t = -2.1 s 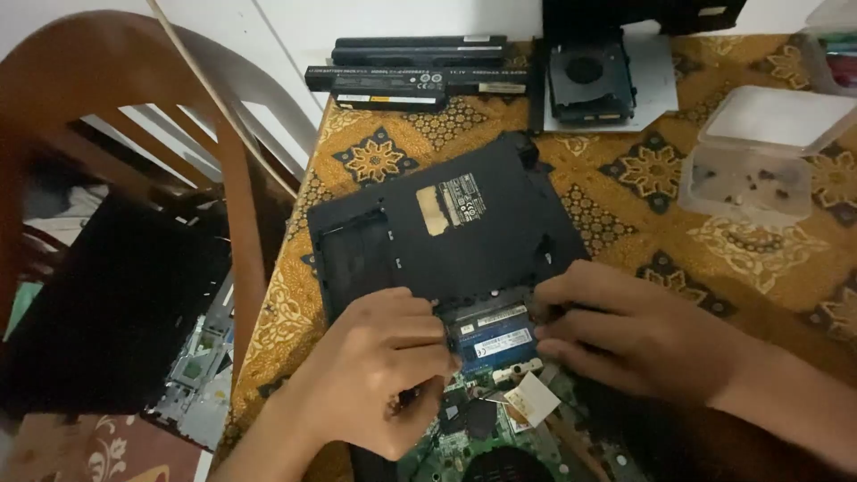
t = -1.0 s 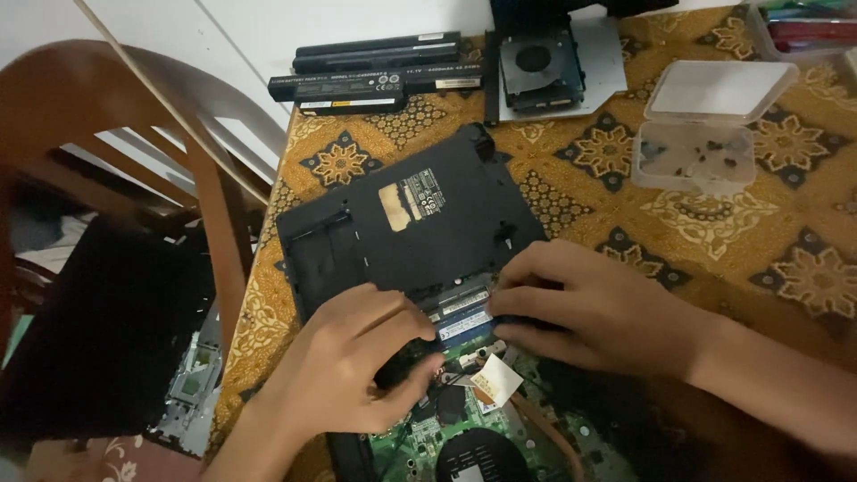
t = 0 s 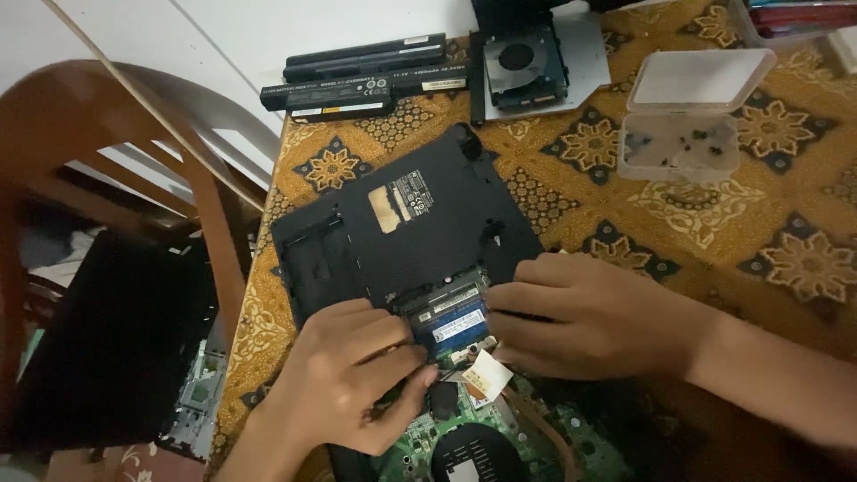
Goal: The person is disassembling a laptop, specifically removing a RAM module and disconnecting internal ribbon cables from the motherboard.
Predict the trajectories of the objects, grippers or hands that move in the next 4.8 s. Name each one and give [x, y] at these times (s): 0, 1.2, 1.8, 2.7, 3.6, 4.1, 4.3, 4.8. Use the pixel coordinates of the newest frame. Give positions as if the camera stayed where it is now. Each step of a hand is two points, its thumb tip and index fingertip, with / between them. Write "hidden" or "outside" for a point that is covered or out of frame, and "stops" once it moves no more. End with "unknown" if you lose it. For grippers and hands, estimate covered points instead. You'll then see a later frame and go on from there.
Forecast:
left hand: [434, 369]/[422, 373] [431, 359]/[423, 349] [429, 364]/[434, 361] [428, 351]/[429, 360] [434, 358]/[392, 388] [432, 362]/[428, 355] [432, 365]/[431, 357] [431, 367]/[428, 364]
right hand: [495, 349]/[494, 332] [498, 350]/[499, 327] [492, 349]/[496, 329] [485, 343]/[511, 328] [488, 340]/[518, 329] [493, 340]/[495, 312] [492, 347]/[514, 331] [489, 341]/[502, 326]

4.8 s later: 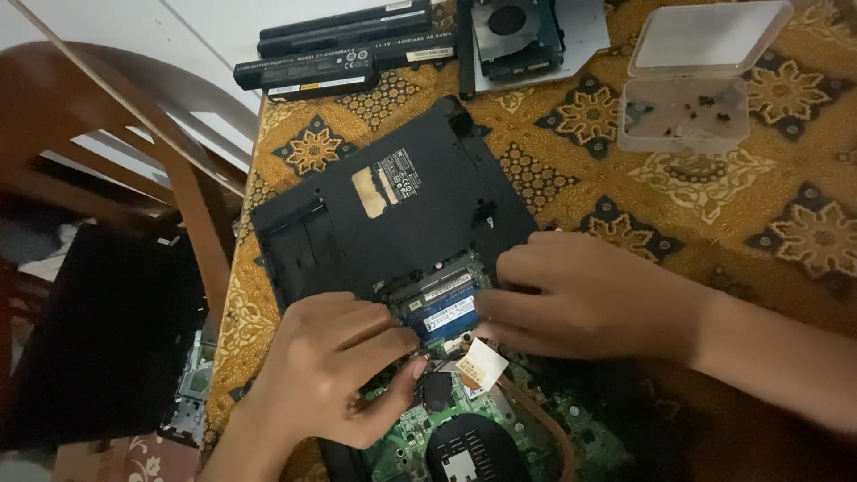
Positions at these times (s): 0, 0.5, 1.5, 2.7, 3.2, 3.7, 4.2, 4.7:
left hand: [420, 360]/[419, 357] [419, 354]/[418, 359] [413, 349]/[385, 376] [417, 345]/[410, 358] [415, 343]/[402, 356] [417, 342]/[405, 356] [416, 342]/[405, 353] [418, 339]/[400, 362]
right hand: [483, 330]/[495, 314] [487, 328]/[497, 313] [485, 316]/[519, 319] [486, 324]/[494, 310] [486, 322]/[491, 303] [487, 312]/[488, 301] [487, 314]/[495, 306] [488, 326]/[493, 306]

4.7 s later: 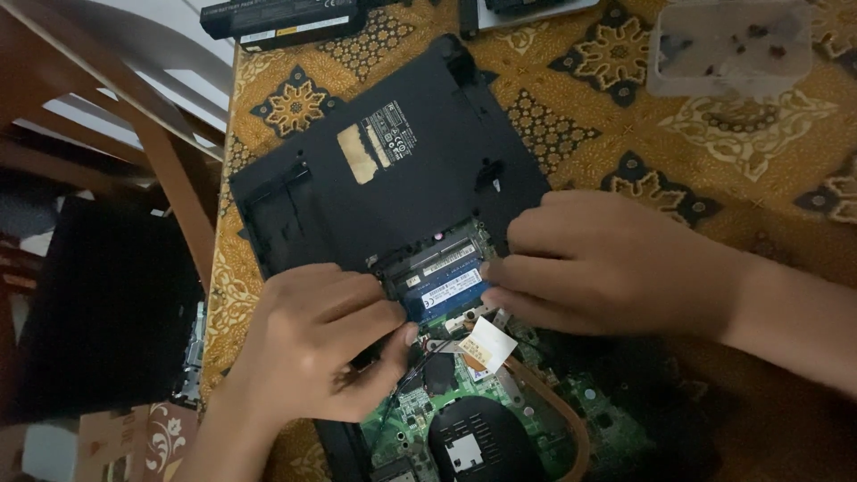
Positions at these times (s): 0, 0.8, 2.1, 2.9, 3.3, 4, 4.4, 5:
left hand: [413, 322]/[395, 345] [412, 325]/[399, 332] [412, 323]/[405, 324] [415, 324]/[402, 329] [416, 324]/[406, 322] [415, 318]/[408, 325] [418, 323]/[415, 316] [417, 323]/[413, 318]

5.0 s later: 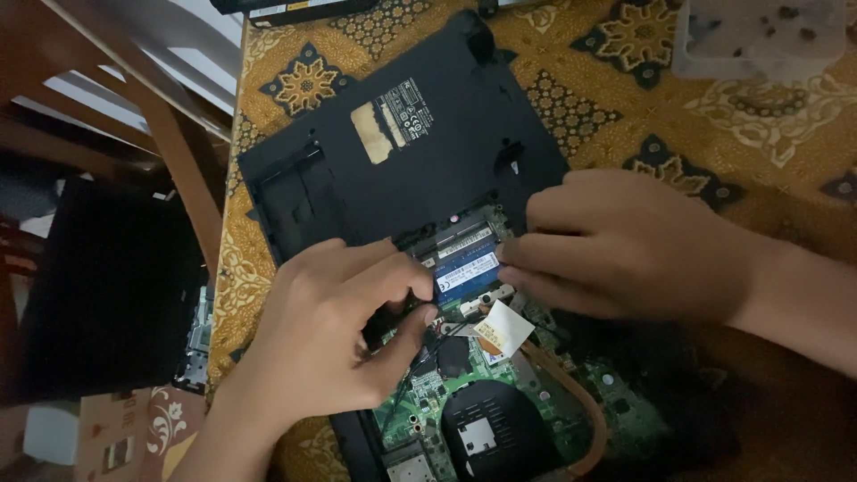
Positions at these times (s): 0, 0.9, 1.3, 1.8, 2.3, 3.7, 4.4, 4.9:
left hand: [429, 308]/[427, 302] [430, 306]/[422, 301] [427, 305]/[423, 306] [422, 307]/[424, 301] [427, 307]/[423, 304] [430, 306]/[428, 300] [435, 302]/[428, 303] [445, 312]/[412, 326]
right hand: [507, 281]/[510, 266] [510, 278]/[513, 266] [511, 276]/[514, 264] [518, 279]/[509, 257] [518, 277]/[505, 254] [525, 285]/[508, 254] [509, 282]/[492, 255] [515, 283]/[505, 263]

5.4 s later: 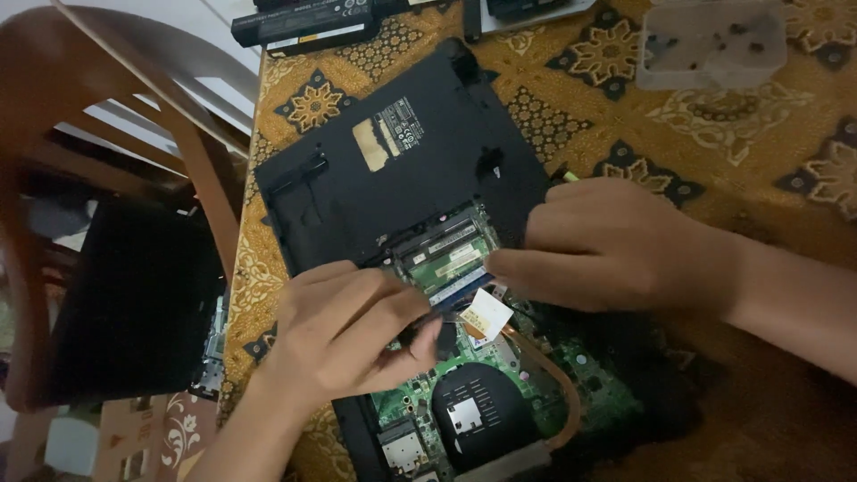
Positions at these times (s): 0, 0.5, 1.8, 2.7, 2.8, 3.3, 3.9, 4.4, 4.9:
blue RAM module with white label: [457, 287] [457, 306] [463, 294] [457, 285] [458, 285] [459, 281] [456, 279] [450, 277] [449, 277]
left hand: [437, 312]/[425, 311] [460, 336]/[442, 295] [453, 319]/[439, 271] [448, 321]/[431, 273] [444, 322]/[430, 277] [443, 318]/[428, 277] [440, 319]/[430, 270] [432, 314]/[418, 263] [428, 311]/[418, 266]
right hand: [516, 259]/[495, 264] [534, 295]/[503, 288] [496, 307]/[477, 265] [495, 299]/[472, 251] [495, 300]/[472, 249] [495, 298]/[473, 247] [495, 298]/[470, 244] [494, 293]/[474, 242] [496, 289]/[471, 242]

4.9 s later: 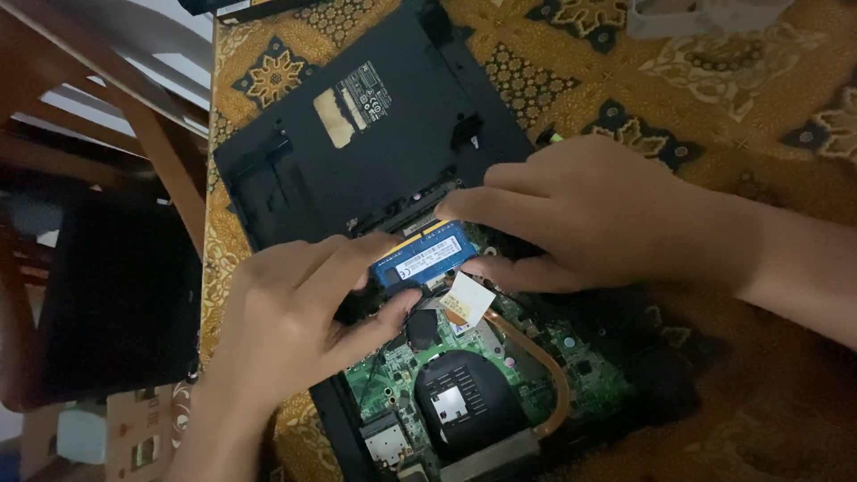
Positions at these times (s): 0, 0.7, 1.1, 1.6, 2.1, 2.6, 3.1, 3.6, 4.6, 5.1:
blue RAM module with white label: [424, 257] [426, 256] [427, 256] [427, 257] [428, 257] [429, 258] [427, 255] [429, 254] [431, 259] [414, 219]
left hand: [404, 294]/[392, 246] [409, 296]/[394, 241] [407, 298]/[393, 239] [407, 297]/[392, 240] [408, 293]/[396, 245] [409, 295]/[395, 249] [409, 296]/[394, 246] [399, 294]/[389, 242] [407, 288]/[394, 278] [369, 256]/[359, 241]
right hand: [476, 267]/[446, 218] [475, 272]/[447, 215] [475, 272]/[448, 214] [474, 272]/[448, 215] [478, 273]/[444, 221] [474, 272]/[442, 225] [476, 269]/[446, 216] [476, 269]/[448, 214] [491, 258]/[456, 232] [479, 252]/[463, 210]

